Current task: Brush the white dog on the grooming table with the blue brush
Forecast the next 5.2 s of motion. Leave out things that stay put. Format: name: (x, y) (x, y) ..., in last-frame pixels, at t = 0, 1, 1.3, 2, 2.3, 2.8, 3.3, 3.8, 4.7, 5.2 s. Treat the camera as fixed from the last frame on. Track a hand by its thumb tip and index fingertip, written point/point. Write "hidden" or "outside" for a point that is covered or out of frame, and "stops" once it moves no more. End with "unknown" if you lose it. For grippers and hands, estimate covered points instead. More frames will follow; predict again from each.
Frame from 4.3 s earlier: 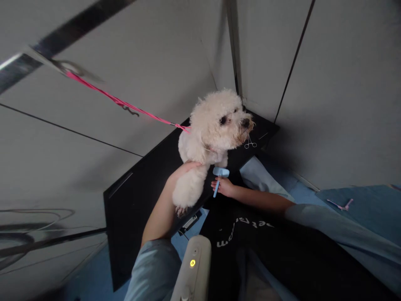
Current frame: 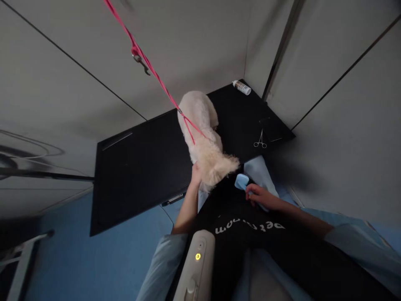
blue slicker brush: (243, 184) (237, 150) (235, 148) (233, 142) (226, 151) (234, 140) (228, 160) (231, 160) (236, 154) (234, 157)
right hand: (246, 198)/(244, 194) (231, 156)/(234, 156) (229, 156)/(233, 156) (225, 152)/(229, 150) (223, 154)/(225, 151) (227, 146)/(231, 145) (227, 157)/(230, 155) (231, 157)/(233, 156) stops

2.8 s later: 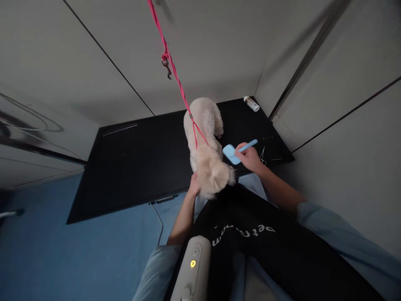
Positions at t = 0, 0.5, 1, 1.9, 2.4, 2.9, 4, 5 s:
blue slicker brush: (237, 152) (227, 171) (231, 171) (236, 166) (234, 169) (214, 181) (218, 160) (226, 155)
right hand: (229, 157)/(233, 156) (228, 168)/(230, 166) (231, 168)/(233, 167) (228, 168)/(230, 167) (231, 169)/(231, 166) (220, 170)/(220, 166) (214, 160)/(215, 156) (219, 156)/(220, 154)

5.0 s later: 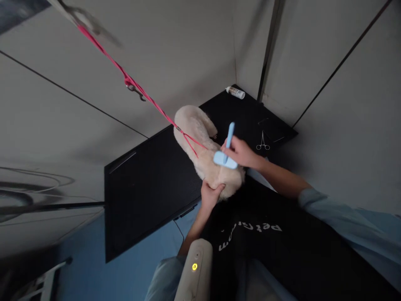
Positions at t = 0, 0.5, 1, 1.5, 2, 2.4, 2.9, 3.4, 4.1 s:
blue slicker brush: (226, 154) (224, 178) (238, 157) (238, 156) (223, 149) (210, 143) (204, 158) (208, 170) (214, 135)
left hand: (224, 184)/(214, 180) (226, 186)/(215, 181) (211, 174)/(212, 176) (215, 178)/(210, 177) (211, 184)/(207, 180) (216, 188)/(212, 184) (218, 192)/(218, 183) (214, 196)/(213, 187) (213, 170)/(205, 167)
right hand: (220, 158)/(221, 155) (221, 169)/(223, 165) (231, 163)/(232, 158) (232, 161)/(232, 158) unknown

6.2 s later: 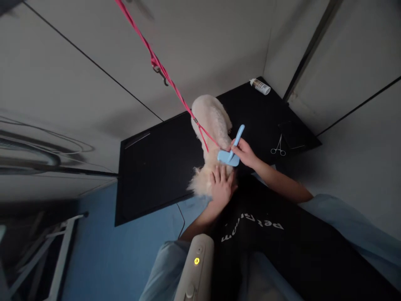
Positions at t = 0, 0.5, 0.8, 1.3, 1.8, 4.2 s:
blue slicker brush: (231, 153) (229, 154) (217, 168) (225, 171) (234, 157) (225, 177)
left hand: (233, 184)/(232, 174) (212, 173)/(201, 168) (213, 182)/(211, 164) (208, 187)/(210, 176) unknown
right hand: (232, 141)/(234, 141) (227, 150)/(229, 149) (218, 159)/(220, 156) (223, 170)/(225, 166) (225, 164)/(227, 160) (225, 167)/(228, 163)

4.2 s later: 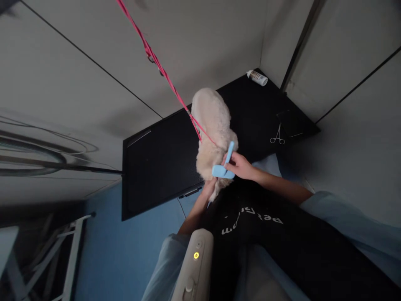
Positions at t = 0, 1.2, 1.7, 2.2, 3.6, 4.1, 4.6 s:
blue slicker brush: (226, 166) (223, 153) (219, 168) (226, 150) (224, 159) (236, 134) (234, 133)
left hand: (218, 173)/(219, 165) (221, 179)/(217, 164) (222, 180)/(220, 165) (224, 177)/(220, 164) unknown
right hand: (225, 155)/(228, 152) (220, 159)/(221, 155) (218, 159)/(219, 155) (220, 154)/(224, 150) (224, 150)/(226, 146) (226, 141)/(229, 138) (229, 136)/(232, 135)

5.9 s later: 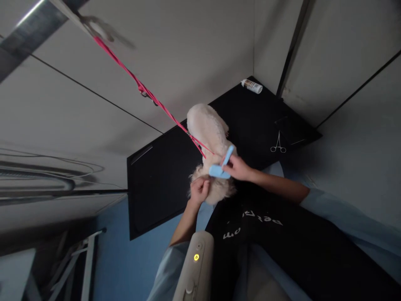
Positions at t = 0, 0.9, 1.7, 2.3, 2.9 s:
blue slicker brush: (222, 166) (230, 150) (226, 177) (241, 145) (239, 150)
white fluffy dog: (209, 152) (214, 152) (215, 153) (219, 149) (218, 148)
left hand: (208, 179)/(206, 187) (218, 181)/(214, 177) (225, 186)/(218, 179) (235, 173)/(227, 167) (236, 175)/(229, 168)
right hand: (224, 157)/(227, 154) (227, 156)/(228, 151) (225, 167)/(227, 164) (233, 149)/(236, 147) (237, 152)/(238, 147)

